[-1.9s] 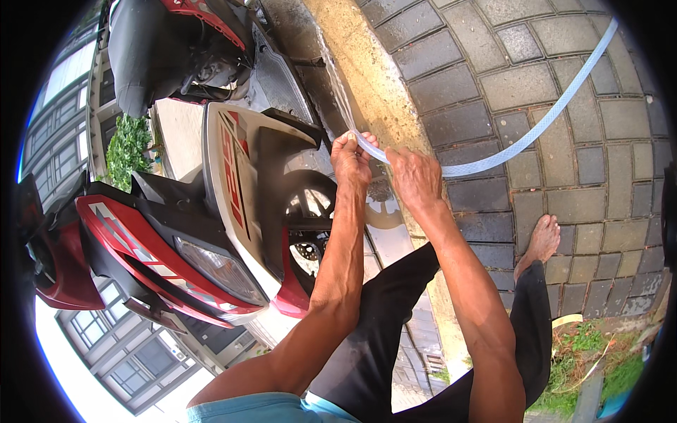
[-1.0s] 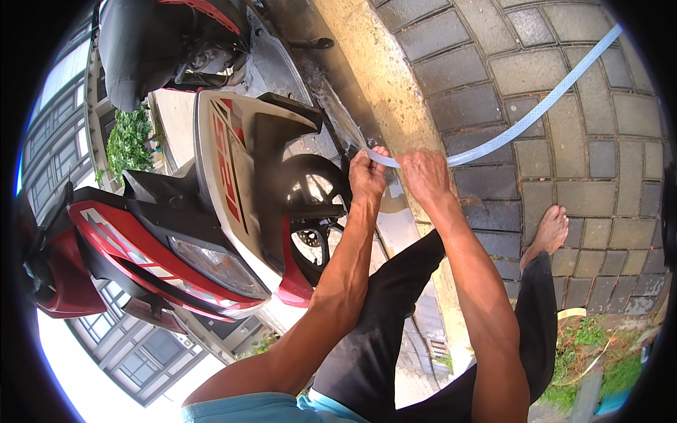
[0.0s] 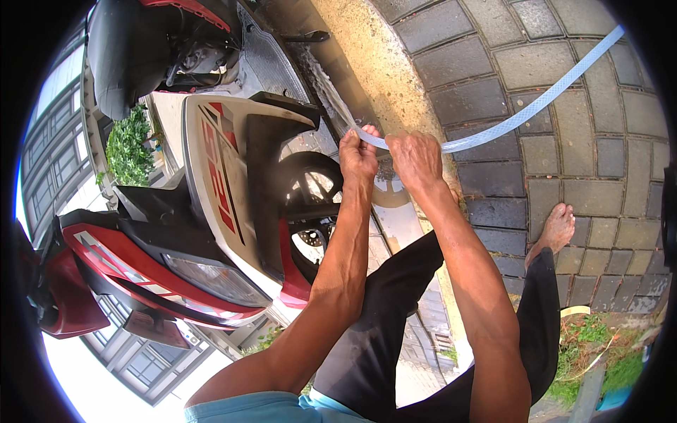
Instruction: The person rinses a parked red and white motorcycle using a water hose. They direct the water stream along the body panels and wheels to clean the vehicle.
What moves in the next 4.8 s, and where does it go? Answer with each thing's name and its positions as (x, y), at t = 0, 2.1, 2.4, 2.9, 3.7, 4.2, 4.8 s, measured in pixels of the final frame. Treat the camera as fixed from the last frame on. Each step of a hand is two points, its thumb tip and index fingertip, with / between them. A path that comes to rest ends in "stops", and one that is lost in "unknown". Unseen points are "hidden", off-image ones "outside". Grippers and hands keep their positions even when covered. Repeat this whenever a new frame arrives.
light blue water hose: (512, 123) (494, 105) (494, 105) (504, 116) stops
left hand: (351, 131)/(352, 130) (331, 113)/(332, 111) (331, 111)/(331, 109) (345, 114)/(346, 112) (347, 112)/(348, 110) (348, 109)/(349, 108) (362, 121)/(364, 119)
right hand: (397, 146)/(398, 147) (376, 128)/(377, 129) (377, 127)/(378, 128) (387, 133)/(388, 134) (389, 131)/(391, 134) (389, 130)/(391, 133) (391, 134)/(397, 142)

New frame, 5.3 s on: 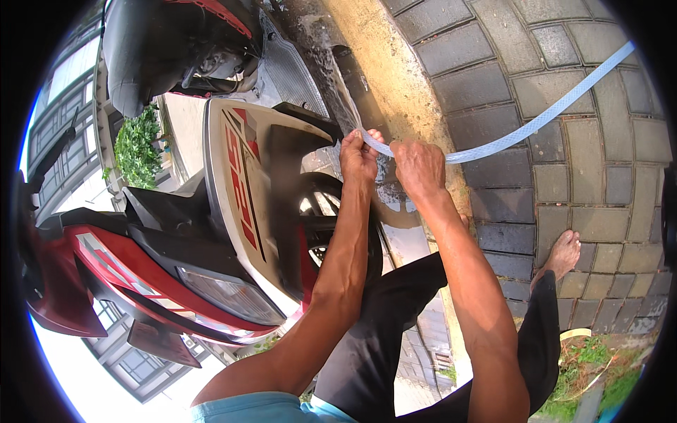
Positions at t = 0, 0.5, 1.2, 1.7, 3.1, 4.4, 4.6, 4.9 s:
light blue water hose: (516, 136) (520, 132) (518, 129) (514, 127) (502, 114) stops
left hand: (356, 131)/(357, 130) (356, 123)/(357, 122) (351, 120)/(352, 118) (344, 112)/(345, 111) (322, 94)/(322, 94) (334, 90)/(339, 91) (336, 91)/(340, 92) (327, 96)/(330, 96)
right hand: (401, 150)/(402, 153) (402, 146)/(402, 149) (398, 139)/(400, 144) (394, 132)/(395, 137) (376, 114)/(377, 121) (384, 116)/(380, 118) (383, 116)/(382, 119) (376, 112)/(379, 119)

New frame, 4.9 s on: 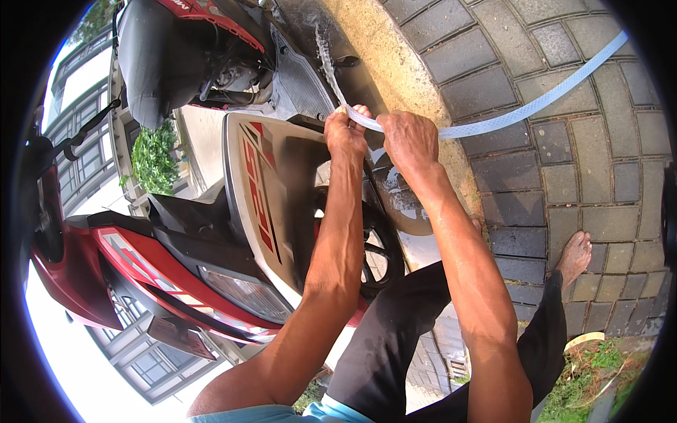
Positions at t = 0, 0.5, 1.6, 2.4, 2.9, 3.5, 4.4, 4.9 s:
light blue water hose: (508, 119) (507, 118) (506, 117) (509, 116) (559, 169) (608, 202) (605, 216) (581, 203)
left hand: (341, 107)/(343, 107) (337, 106)/(338, 106) (331, 95)/(333, 96) (331, 92)/(332, 93) (400, 132)/(400, 132) (443, 152)/(440, 151) (438, 246)/(434, 242) (421, 293)/(421, 285)
right hand: (387, 122)/(390, 129) (389, 123)/(388, 126) (384, 115)/(385, 120) (384, 114)/(386, 120) (450, 166)/(441, 161) (494, 201)/(487, 194) (496, 246)/(484, 241) (476, 251)/(463, 245)

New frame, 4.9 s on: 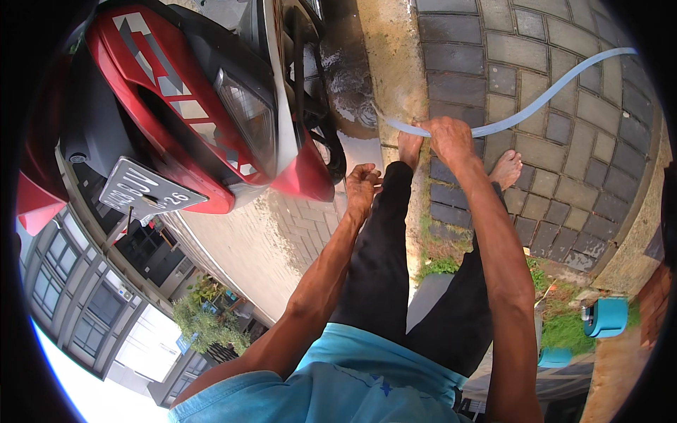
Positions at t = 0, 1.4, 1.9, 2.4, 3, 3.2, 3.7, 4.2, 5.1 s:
light blue water hose: (524, 114) (487, 88) (491, 95) (493, 103) (499, 111) (512, 120) (557, 135) (582, 140) (591, 152)
left hand: (377, 170)/(374, 165) (374, 108)/(378, 111) (382, 124)/(386, 126) (393, 142)/(397, 143) (399, 160)/(406, 160) (397, 155)/(403, 157) (366, 199)/(362, 195) (366, 305)/(366, 303) (368, 298)/(370, 295)
right hand: (436, 131)/(424, 126) (414, 105)/(410, 105) (419, 118)/(417, 119) (424, 127)/(420, 130) (433, 143)/(430, 147) (436, 148)/(434, 150) (451, 148)/(447, 147) (466, 178)/(465, 178) (470, 197)/(459, 193)

